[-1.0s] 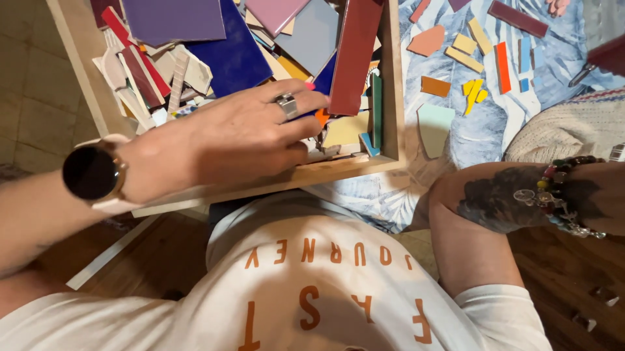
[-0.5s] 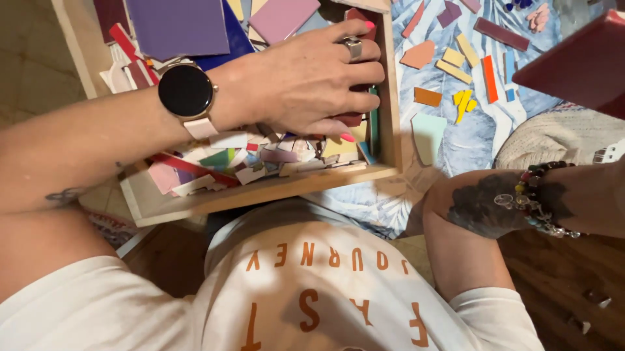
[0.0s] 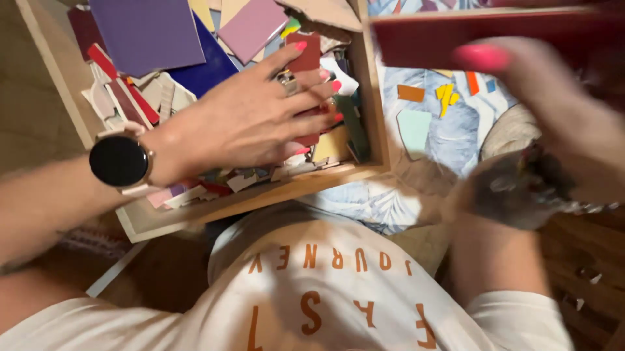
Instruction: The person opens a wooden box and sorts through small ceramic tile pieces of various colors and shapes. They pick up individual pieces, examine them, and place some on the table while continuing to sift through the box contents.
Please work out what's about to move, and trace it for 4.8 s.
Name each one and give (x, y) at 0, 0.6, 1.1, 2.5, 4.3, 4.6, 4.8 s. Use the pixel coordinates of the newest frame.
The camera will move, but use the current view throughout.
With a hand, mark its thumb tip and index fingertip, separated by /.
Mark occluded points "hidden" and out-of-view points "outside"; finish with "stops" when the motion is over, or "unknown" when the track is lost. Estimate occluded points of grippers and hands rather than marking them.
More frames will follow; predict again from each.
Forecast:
dark maroon tile: hidden hidden hidden hidden hidden (453, 29) (477, 27)
long brick-red rectangular tile: (305, 88) (278, 90) (278, 81) (215, 111) stops
left hand: (300, 152)/(339, 117) (281, 140)/(307, 127) (277, 148)/(306, 100) (313, 156)/(323, 149) (264, 156)/(268, 156) (281, 141)/(286, 126) (289, 145)/(297, 129)

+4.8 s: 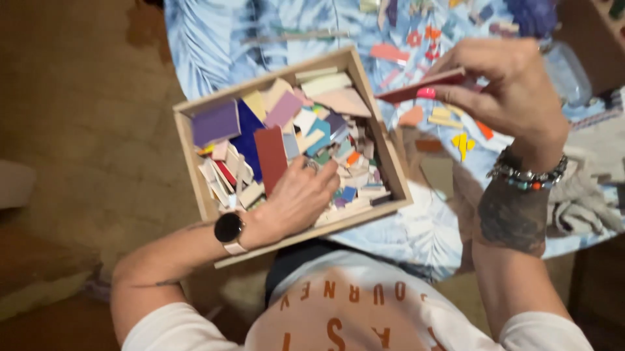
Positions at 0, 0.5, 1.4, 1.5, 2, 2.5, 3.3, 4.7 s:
dark maroon tile: (422, 86) (425, 90) (424, 98) (424, 98) (422, 100) (424, 100) (430, 97) (432, 99)
small orange tile strip: hidden hidden (310, 141) (301, 136) (291, 131) (247, 122) stops
left hand: (325, 190)/(331, 178) (334, 193)/(336, 196) (297, 144)/(293, 133) (284, 131)/(290, 126) (273, 123)/(278, 112) (311, 152)/(318, 150) (303, 177)/(304, 177) (284, 212)/(284, 209)
right hand: (422, 93)/(427, 82) (424, 98)/(430, 88) (421, 102)/(431, 95) (420, 103)/(429, 94) (419, 102)/(429, 96) (417, 108)/(426, 93) (427, 95)/(434, 90) (426, 105)/(437, 88)

